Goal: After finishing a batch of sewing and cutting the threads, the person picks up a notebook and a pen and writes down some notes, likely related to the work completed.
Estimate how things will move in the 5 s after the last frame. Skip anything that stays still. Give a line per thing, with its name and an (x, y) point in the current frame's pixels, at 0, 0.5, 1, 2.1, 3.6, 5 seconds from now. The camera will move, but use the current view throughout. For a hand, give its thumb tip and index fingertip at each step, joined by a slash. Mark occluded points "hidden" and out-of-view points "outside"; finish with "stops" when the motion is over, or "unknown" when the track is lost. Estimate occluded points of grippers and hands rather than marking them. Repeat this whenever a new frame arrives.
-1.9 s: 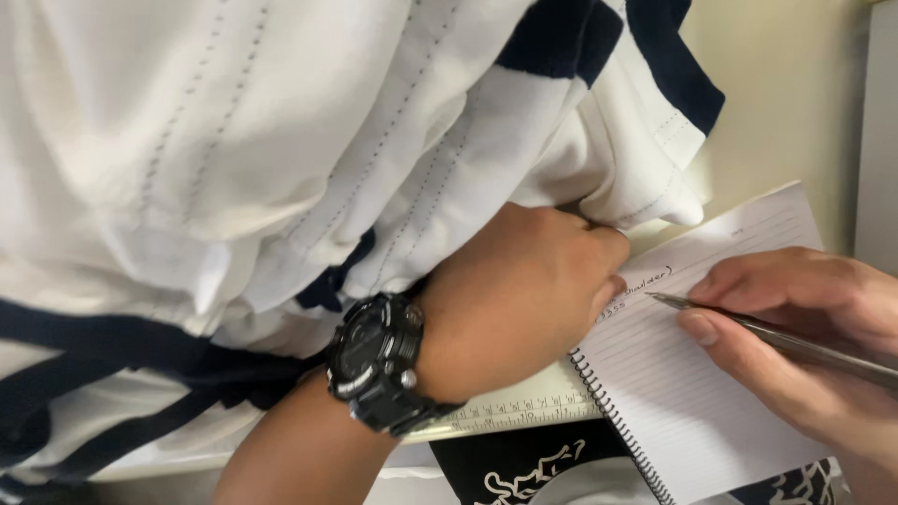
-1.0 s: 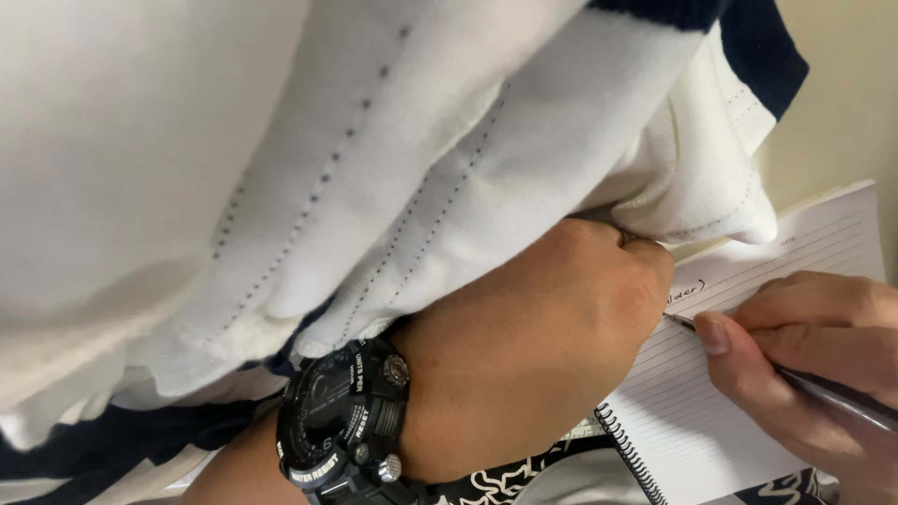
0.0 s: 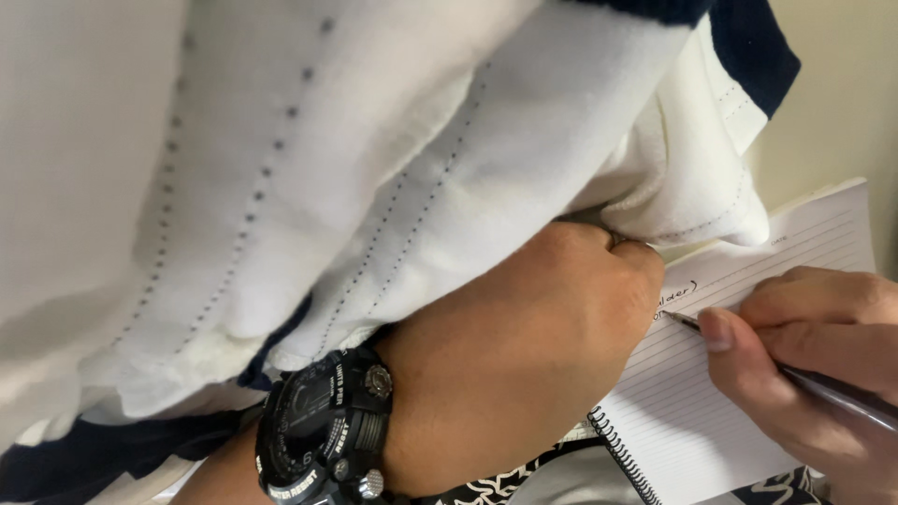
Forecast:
dark ballpoint pen: (800, 377) (807, 379) (807, 379) (827, 364) (824, 366) (827, 353)
left hand: (563, 319)/(591, 333) (565, 314)/(592, 329) (566, 309)/(592, 330) (574, 304)/(593, 326) (593, 298)/(601, 322) (580, 297)/(594, 326)
right hand: (703, 327)/(743, 371) (712, 323)/(752, 374) (714, 321)/(747, 372) (728, 308)/(746, 337) (724, 314)/(762, 341) (738, 297)/(753, 331)

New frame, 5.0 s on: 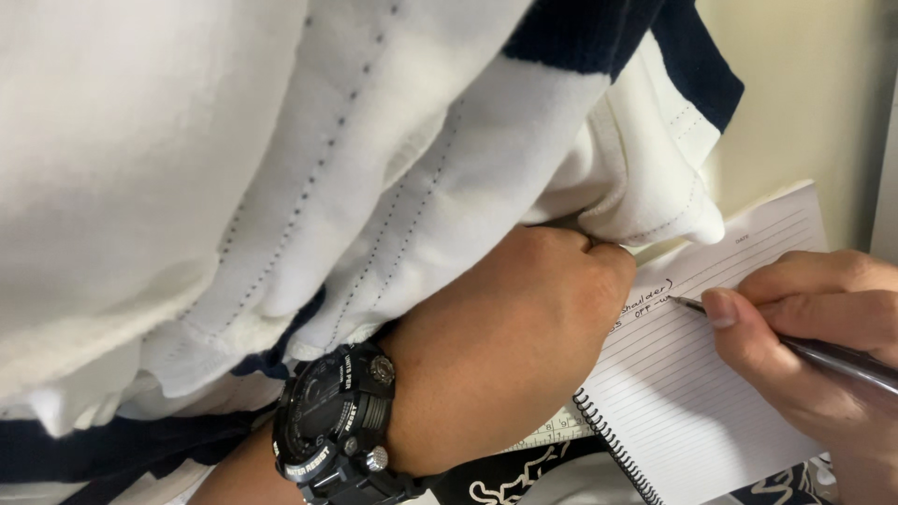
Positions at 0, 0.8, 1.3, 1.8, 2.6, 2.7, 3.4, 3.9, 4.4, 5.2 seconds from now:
dark ballpoint pen: (797, 346) (800, 341) (804, 341) (834, 339) (798, 352) (794, 359) (793, 350) (707, 428) (699, 437) (793, 351)
spiral notebook with lined pages: (713, 358) (715, 354) (716, 351) (707, 365) (682, 387) (680, 386) (671, 378) (672, 386) (674, 383) (681, 375)
left hand: (565, 300)/(578, 326) (570, 302)/(581, 321) (567, 305)/(580, 322) (563, 302)/(577, 328) (556, 305)/(574, 325) (550, 308)/(572, 328) (540, 292)/(552, 335) (560, 287)/(564, 345) (554, 293)/(560, 349) (547, 291)/(566, 323)
right hand: (714, 297)/(731, 329) (716, 289)/(741, 340) (725, 285)/(772, 352) (747, 286)/(758, 340) (706, 296)/(757, 338) (708, 301)/(768, 337) (711, 342)/(761, 339) (607, 372)/(637, 390) (595, 377)/(632, 395) (730, 331)/(735, 351)

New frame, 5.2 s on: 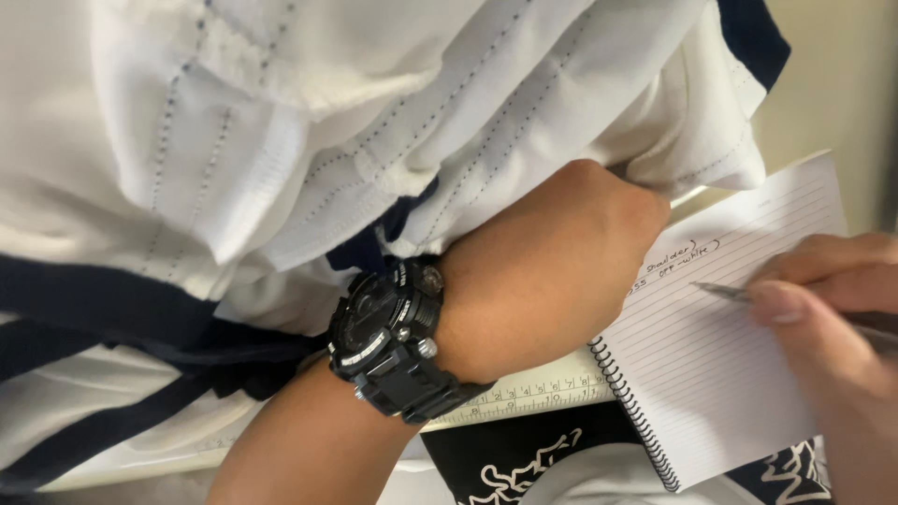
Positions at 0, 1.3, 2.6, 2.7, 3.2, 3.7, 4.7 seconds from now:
dark ballpoint pen: (821, 311) (772, 351) (782, 351) (781, 351) (780, 348) (778, 345) (764, 353)
spiral notebook with lined pages: (723, 320) (736, 317) (742, 316) stops
right hand: (761, 294)/(763, 317) (664, 312)/(717, 329) (671, 310)/(715, 326) (669, 309)/(716, 326) (681, 311)/(732, 325) (679, 304)/(731, 323) (662, 314)/(710, 329)

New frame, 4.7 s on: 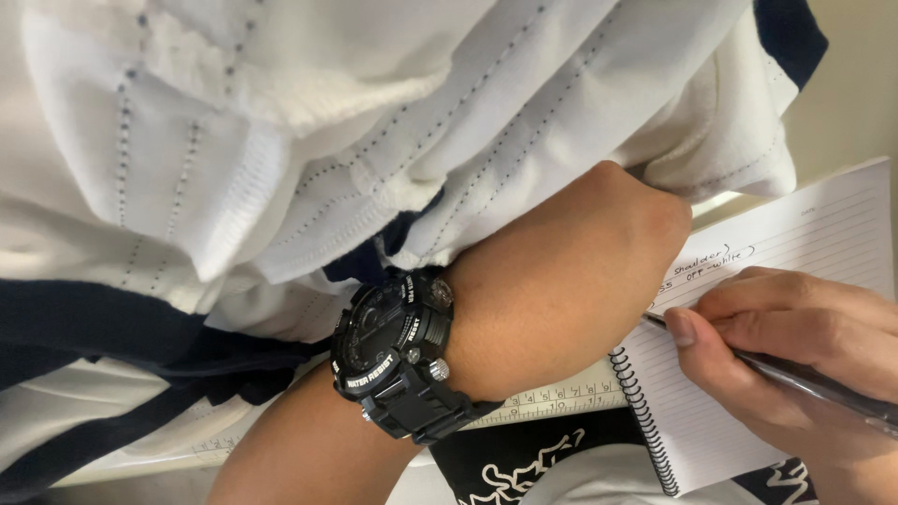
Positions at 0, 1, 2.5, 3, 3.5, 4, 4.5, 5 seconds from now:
dark ballpoint pen: (779, 370) (775, 382) (791, 373) (789, 373) (787, 379) (792, 374) (788, 376) (874, 408)
spiral notebook with lined pages: (758, 328) (759, 328) (760, 326) (760, 324) (761, 322) (760, 321) (757, 319) (756, 360)
left hand: (595, 248)/(610, 284) (587, 252)/(595, 295) (588, 253)/(612, 274) (588, 257)/(614, 273) (598, 256)/(619, 280) (597, 260)/(620, 282) (592, 256)/(616, 281) (615, 254)/(621, 277)
right hand: (671, 325)/(722, 342) (676, 337)/(711, 356) (705, 332)/(724, 351) (683, 327)/(736, 346) (688, 332)/(738, 344) (692, 321)/(741, 349) (698, 327)/(727, 352) (895, 373)/(867, 400)

